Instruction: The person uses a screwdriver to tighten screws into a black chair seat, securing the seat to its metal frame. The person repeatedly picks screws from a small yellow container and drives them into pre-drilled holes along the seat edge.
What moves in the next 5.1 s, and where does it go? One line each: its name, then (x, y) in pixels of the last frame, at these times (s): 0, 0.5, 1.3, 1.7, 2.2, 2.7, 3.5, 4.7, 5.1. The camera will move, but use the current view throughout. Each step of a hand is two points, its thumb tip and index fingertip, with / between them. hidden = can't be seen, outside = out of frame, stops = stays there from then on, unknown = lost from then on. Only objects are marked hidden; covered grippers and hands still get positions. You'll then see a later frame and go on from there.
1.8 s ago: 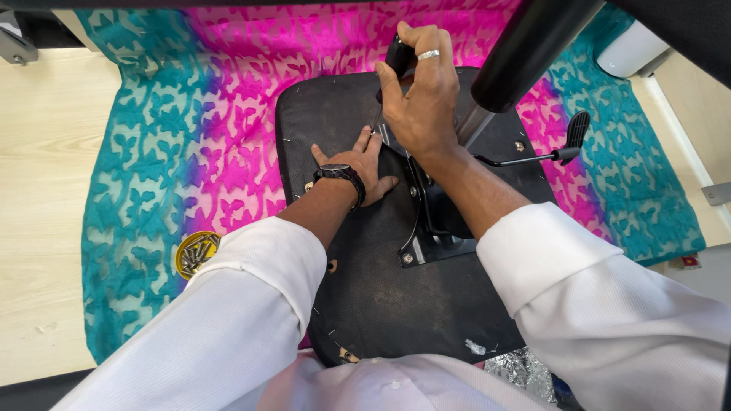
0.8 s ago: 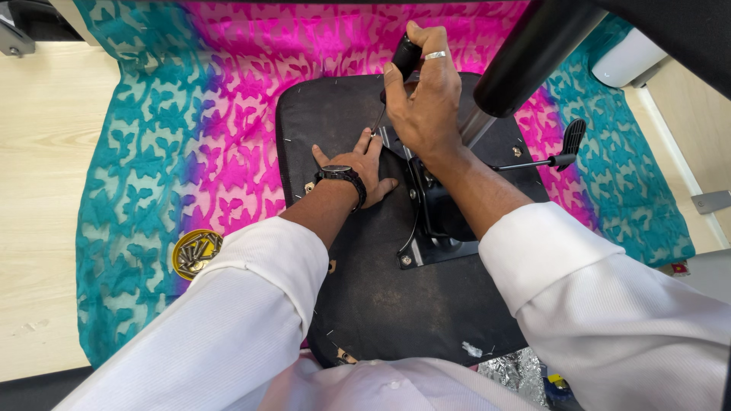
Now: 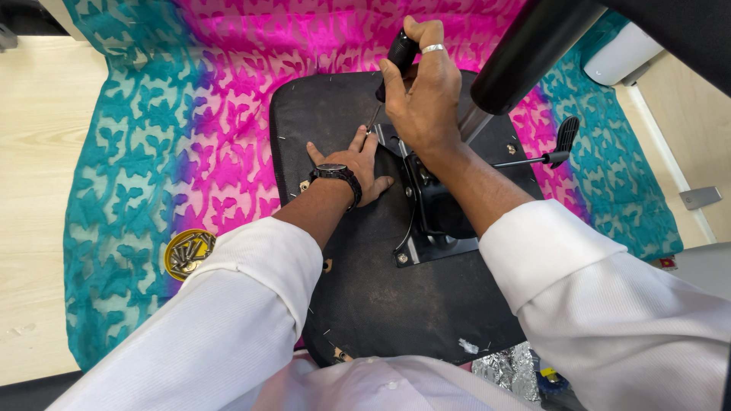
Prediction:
black-handled screwdriver: (391, 76) (383, 73) (441, 174) (439, 185) (424, 200) (375, 208) (376, 255) stops
left hand: (390, 180)/(370, 132) (390, 180)/(374, 133) (385, 207)/(369, 172) (386, 215)/(381, 216) (404, 256)/(394, 262) (391, 274)/(376, 286) (253, 241)/(249, 242) (244, 258)/(228, 267) (247, 257)/(225, 264)
right hand: (382, 57)/(405, 27) (369, 52)/(391, 23) (446, 160)/(485, 137) (439, 170)/(486, 123) (407, 195)/(445, 143) (360, 229)/(364, 217) (353, 239)/(370, 254) (359, 244)/(371, 256) (360, 246)/(372, 258)

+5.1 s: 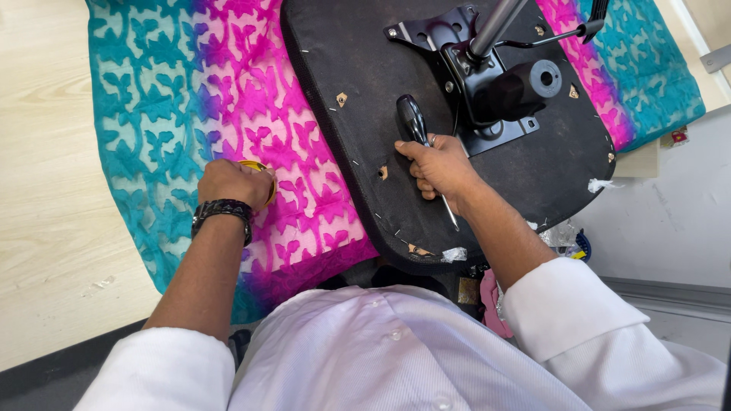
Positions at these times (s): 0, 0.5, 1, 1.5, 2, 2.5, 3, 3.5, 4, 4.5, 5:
black-handled screwdriver: (424, 152) (423, 150) (425, 152) (425, 152) (422, 153) (421, 150) (420, 148) (418, 147) (419, 148) (421, 147) (403, 153)
silver screw: hidden (272, 140) (319, 142) (344, 149) (306, 153) hidden hidden hidden hidden hidden hidden
silver screw: hidden hidden hidden hidden hidden hidden hidden hidden (261, 151) (287, 150) (295, 169)
left hand: (273, 175)/(250, 185) (262, 135)/(268, 140) (313, 133)/(323, 135) (337, 138)/(345, 146) (301, 147)/(311, 144) (214, 177)/(214, 167) (250, 199)/(232, 192) (248, 182)/(225, 196) (256, 160)/(253, 160) (286, 152)/(282, 143) (296, 153)/(291, 152)
right hand: (399, 146)/(414, 156) (399, 144)/(415, 154) (400, 144)/(416, 155) (407, 123)/(409, 152) (398, 127)/(406, 153) (397, 128)/(406, 151) (396, 128)/(405, 150) (395, 127)/(403, 150) (395, 128)/(403, 151) (398, 126)/(403, 150) (376, 150)/(398, 161)

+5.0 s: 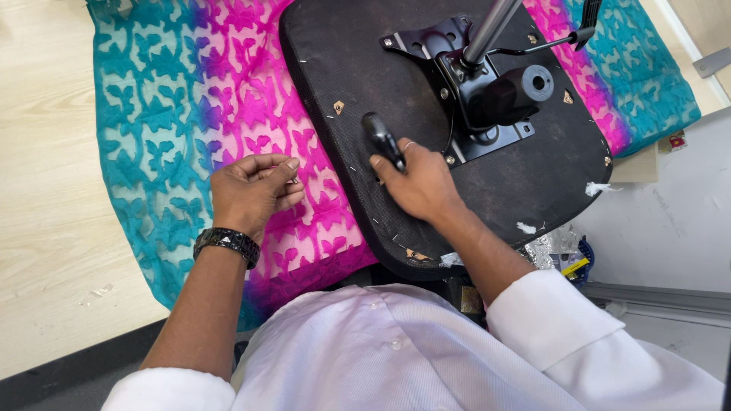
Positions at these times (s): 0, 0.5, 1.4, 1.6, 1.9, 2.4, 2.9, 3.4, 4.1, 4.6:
black-handled screwdriver: (399, 161) (397, 171) (422, 166) (421, 165) (429, 160) (423, 160) (425, 163) (423, 163) (419, 163) (415, 163)
silver screw: (294, 178) (311, 171) (346, 185) (351, 187) (343, 176) (331, 158) (317, 151) (316, 146) (328, 106) (336, 104)
left hand: (294, 162)/(290, 161) (315, 176)/(313, 162) (355, 197)/(350, 182) (358, 205)/(348, 189) (350, 187)/(345, 167) (334, 165)/(330, 154) (323, 158)/(320, 145) (322, 151)/(318, 142) (331, 111)/(331, 102) (334, 106)/(340, 97)
right hand: (373, 158)/(394, 169) (374, 171)/(394, 179) (411, 132)/(405, 159) (411, 134)/(405, 160) (433, 128)/(417, 152) (416, 134)/(412, 154) (413, 135)/(412, 160) (409, 134)/(411, 158) (403, 136)/(409, 158) (399, 137)/(407, 159)

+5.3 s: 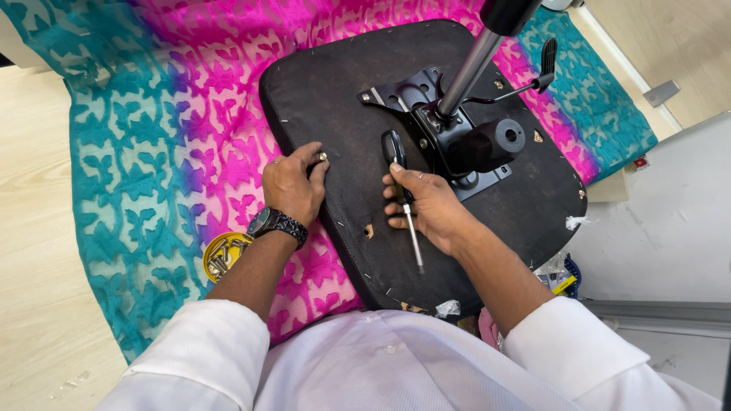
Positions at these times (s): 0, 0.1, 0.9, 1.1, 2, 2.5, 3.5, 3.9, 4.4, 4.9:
black-handled screwdriver: (402, 190) (397, 177) (365, 116) (370, 106) (327, 99) (329, 87) (324, 84) (321, 82) (321, 84) (326, 81)
right hand: (395, 166)/(388, 185) (386, 162)/(387, 174) (348, 118)/(362, 107) (352, 112)/(367, 98) (314, 112)/(324, 101) (314, 102)/(328, 85) (311, 70)/(333, 10) (305, 79)/(326, 17) (305, 72)/(328, 13) (313, 66)/(334, 18)

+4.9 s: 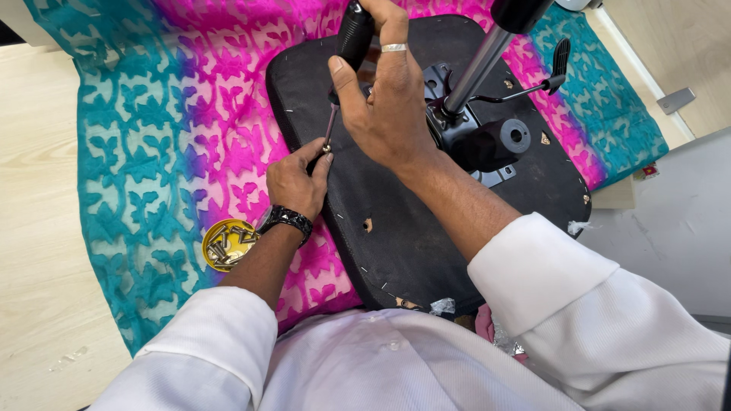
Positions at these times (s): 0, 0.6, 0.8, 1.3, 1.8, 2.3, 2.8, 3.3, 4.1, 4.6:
black-handled screwdriver: (344, 74) (321, 75) (321, 72) (326, 71) (330, 70) (332, 74) (326, 76) (322, 70) (320, 70) (337, 75)
right hand: (331, 59)/(356, 11) (293, 60)/(309, 6) (292, 61)/(315, 10) (301, 50)/(325, 7) (309, 43)/(329, 9) (312, 57)/(333, 22) (311, 60)/(325, 34) (308, 53)/outside (294, 54)/outside (316, 66)/(342, 10)

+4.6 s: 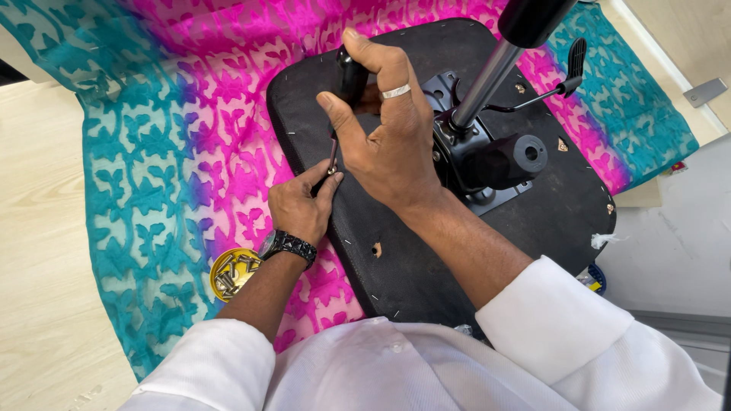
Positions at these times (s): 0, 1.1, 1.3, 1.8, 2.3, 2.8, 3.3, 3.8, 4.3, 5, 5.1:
black-handled screwdriver: (344, 108) (339, 103) (335, 104) (321, 108) (335, 107) (345, 112) (352, 114) (357, 117) (363, 113) (373, 118) (374, 116)
right hand: (322, 99)/(347, 46) (315, 88)/(340, 42) (320, 95)/(334, 45) (301, 95)/(311, 51) (312, 85)/(332, 42) (321, 98)/(353, 49) (336, 108)/(369, 63) (341, 124)/(382, 63) (346, 108)/(391, 47) (374, 103)/(411, 60) (374, 102)/(412, 58)

